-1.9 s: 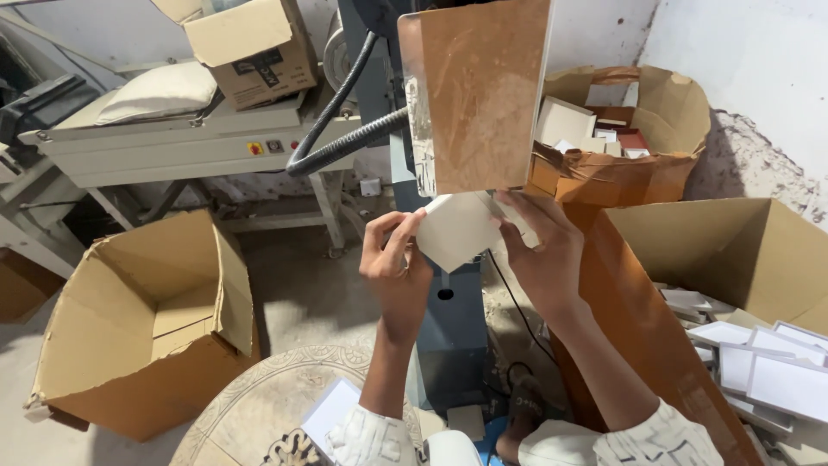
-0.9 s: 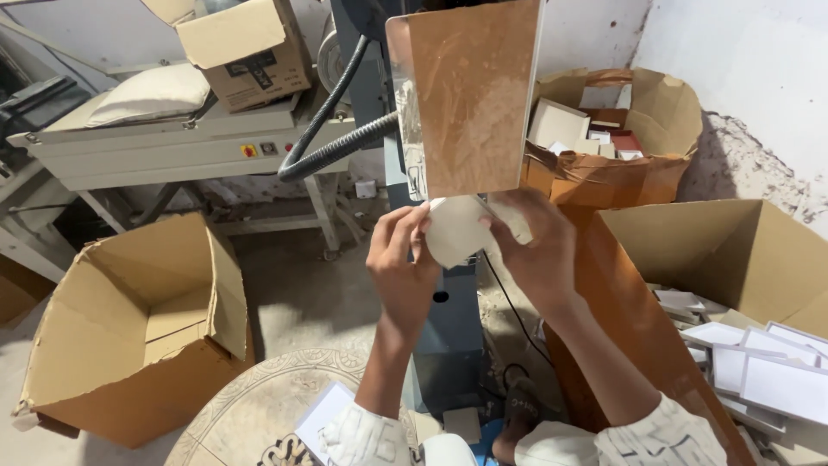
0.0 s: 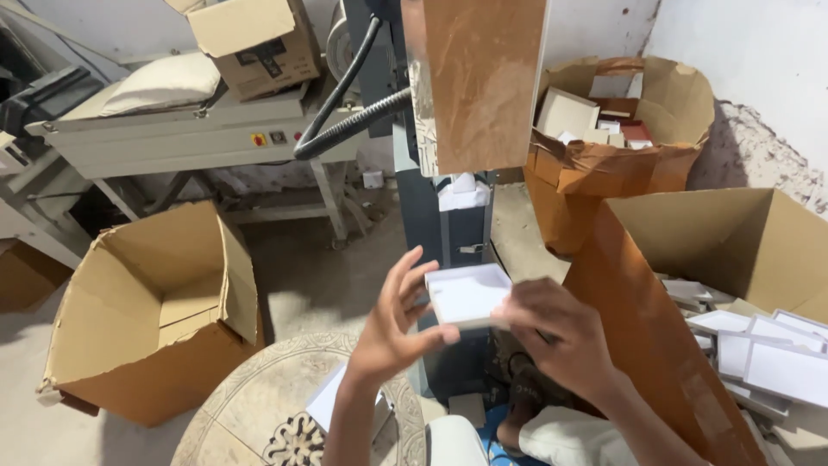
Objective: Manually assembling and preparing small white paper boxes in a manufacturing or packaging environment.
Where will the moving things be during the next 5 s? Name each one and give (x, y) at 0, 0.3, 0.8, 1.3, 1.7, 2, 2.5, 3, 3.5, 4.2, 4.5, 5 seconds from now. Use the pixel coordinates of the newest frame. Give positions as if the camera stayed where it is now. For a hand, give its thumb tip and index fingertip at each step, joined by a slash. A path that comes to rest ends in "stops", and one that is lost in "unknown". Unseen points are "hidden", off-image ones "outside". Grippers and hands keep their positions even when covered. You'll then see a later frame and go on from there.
small white paper box: (468, 295) (504, 389) (531, 428) (740, 354) (773, 370) stops
small white paper box: hidden hidden hidden hidden (378, 406) (451, 391) (484, 283) (464, 214) (470, 208) (461, 214) (474, 211) (461, 214)
left hand: (454, 331)/(417, 251) (473, 449)/(435, 323) outside/(463, 365) (385, 412)/(377, 397) (368, 414)/(367, 405) (430, 397)/(425, 382) (444, 288)/(436, 272) (424, 210)/(432, 192) (443, 215)/(458, 196) (422, 216)/(424, 196) (436, 223)/(442, 201) (420, 220)/(423, 194)
right hand: (510, 327)/(501, 310) (535, 435)/(531, 322) outside/(565, 368) (713, 410)/(814, 374) (646, 430)/(664, 394) (532, 415)/(538, 365) (514, 293)/(521, 256) (498, 211)/(494, 188) (494, 218)/(491, 190) (489, 211)/(488, 185) (496, 216)/(504, 184) (493, 209)/(492, 183)

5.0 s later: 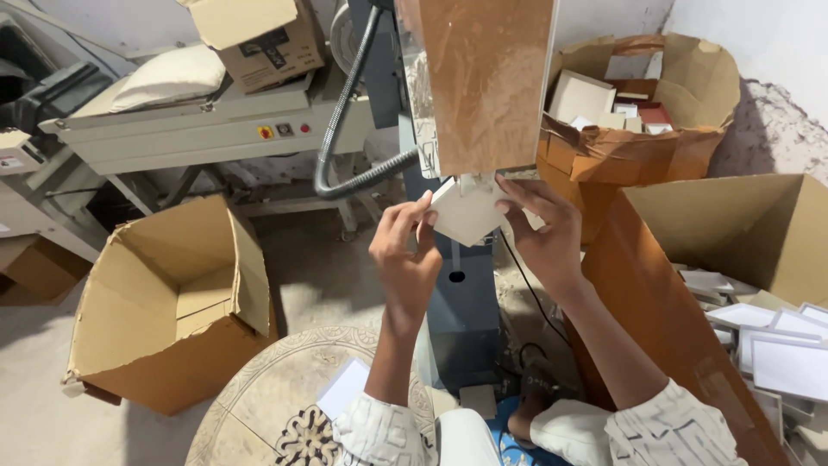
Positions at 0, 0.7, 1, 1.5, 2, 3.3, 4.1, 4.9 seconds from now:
small white paper box: (466, 211) (468, 213) (468, 214) (490, 253) (505, 338) hidden (823, 341) (823, 341)
small white paper box: hidden hidden hidden hidden hidden (381, 396) (474, 213) (470, 212)
left hand: (424, 218)/(426, 192) (423, 222)/(428, 196) (426, 222)/(429, 199) (467, 324)/(422, 225) (493, 441)/(441, 297) (378, 403)/(376, 395) (428, 219)/(435, 194) (427, 224)/(432, 199)
right hand: (500, 205)/(498, 178) (505, 209)/(503, 183) (503, 209)/(504, 187) (532, 297)/(523, 287) (553, 423)/(563, 294) (692, 381)/(686, 358) (515, 210)/(510, 184) (514, 204)/(511, 177)

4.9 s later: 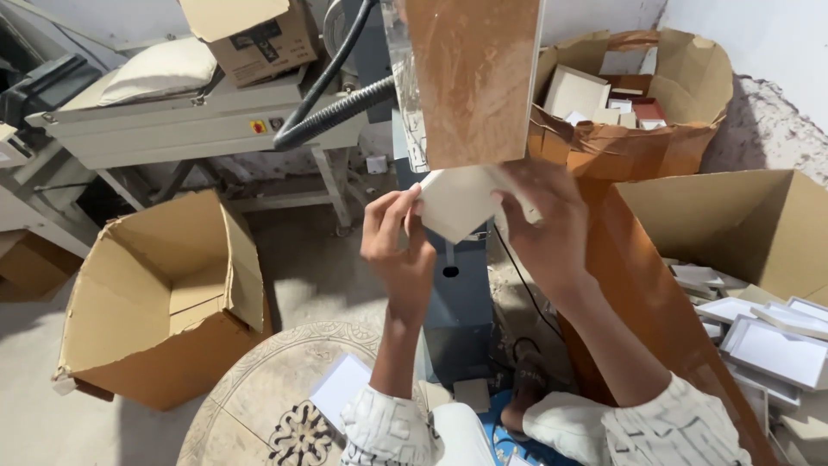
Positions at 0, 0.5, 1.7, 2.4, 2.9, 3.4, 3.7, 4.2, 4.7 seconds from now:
small white paper box: (457, 202) (465, 205) (458, 208) (464, 209) (475, 286) (526, 433) (555, 430) (783, 359) (783, 359)
small white paper box: hidden hidden hidden hidden hidden hidden hidden (378, 401) (457, 339)
left hand: (414, 214)/(419, 189) (421, 213)/(424, 188) (417, 215)/(416, 190) (424, 210)/(423, 192) (443, 313)/(407, 235) outside/(444, 367) outside/(463, 377) (367, 410)/(367, 403) (447, 326)/(434, 309)
right hand: (501, 194)/(498, 167) (499, 203)/(497, 175) (496, 203)/(493, 179) (498, 201)/(500, 178) (520, 310)/(511, 296) outside/(557, 352) outside/(601, 368) (750, 394)/(820, 360) (504, 328)/(491, 290)

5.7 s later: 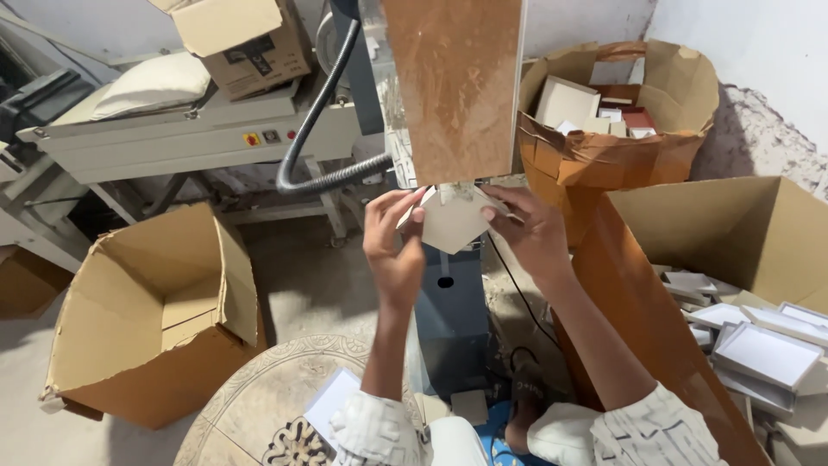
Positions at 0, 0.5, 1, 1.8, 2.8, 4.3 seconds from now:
small white paper box: (453, 217) (450, 217) (450, 216) (448, 217) (452, 228) (529, 394)
left hand: (418, 214)/(417, 193) (407, 223)/(408, 198) (408, 221)/(409, 204) (401, 227)/(406, 206) (403, 229)/(404, 211) outside/(445, 356)
right hand: (485, 213)/(483, 190) (487, 210)/(478, 187) (482, 210)/(479, 188) (491, 213)/(481, 186) (493, 212)/(486, 194) (587, 465)/(587, 324)

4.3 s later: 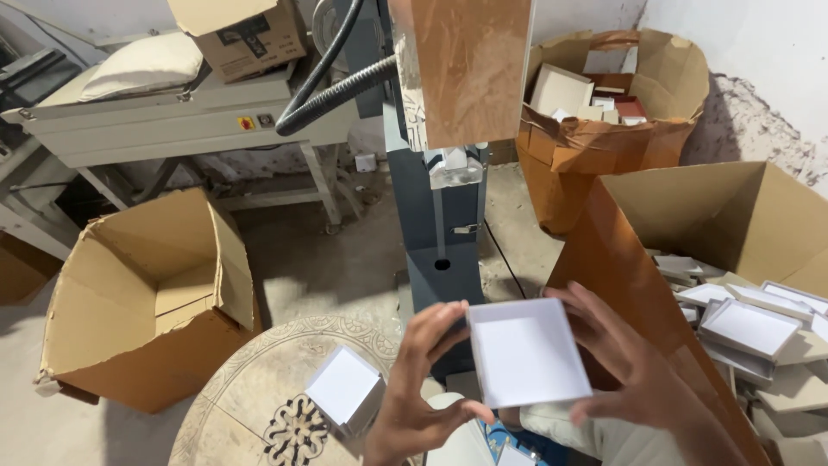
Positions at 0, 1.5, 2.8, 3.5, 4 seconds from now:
small white paper box: (527, 352) (724, 322) stops
left hand: (493, 415)/(449, 308) (406, 184)/(416, 161) (428, 187)/(433, 170) (418, 191)/(414, 171) (412, 187)/(407, 172)
right hand: (580, 411)/(582, 285) (489, 183)/(481, 155) (490, 184)/(489, 159) (483, 182)/(484, 159) (487, 187)/(479, 170)

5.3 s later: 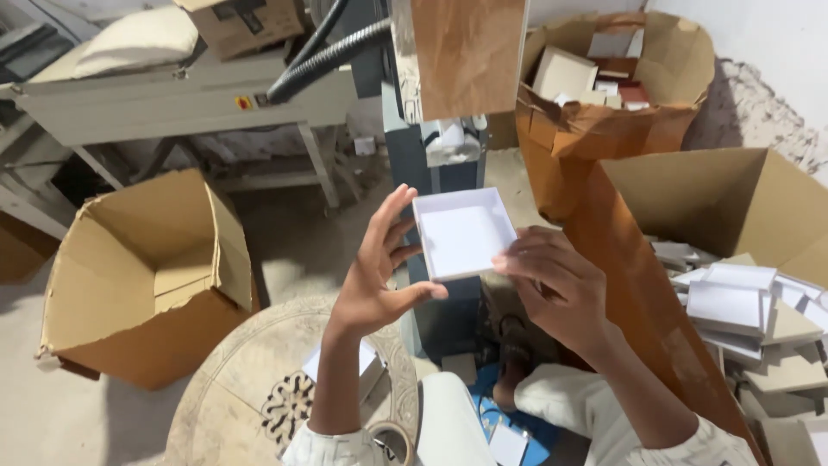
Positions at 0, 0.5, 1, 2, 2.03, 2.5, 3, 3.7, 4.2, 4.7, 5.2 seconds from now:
small white paper box: (464, 234) (485, 312) (517, 370) (716, 359) stops
small white paper box: hidden hidden hidden (369, 364) (369, 365) (381, 370) (463, 255) (449, 171) stops
left hand: (444, 294)/(399, 190) (451, 386)/(413, 262) (491, 440)/(447, 327) (361, 377)/(356, 361) (362, 379)/(356, 361) (384, 378)/(385, 350) (426, 259)/(419, 249) (408, 161)/(417, 147) (405, 171)/(408, 149) (425, 175)/(431, 153) (410, 172)/(408, 152)
right hand: (508, 264)/(502, 260) (526, 381)/(542, 255) (561, 452)/(577, 316) (587, 373)/(618, 335) (580, 372)/(607, 333) (501, 367)/(502, 326) (506, 261)/(502, 231) (491, 165)/(481, 140) (488, 160)/(481, 133) (485, 168)/(479, 143) (482, 165)/(475, 139)

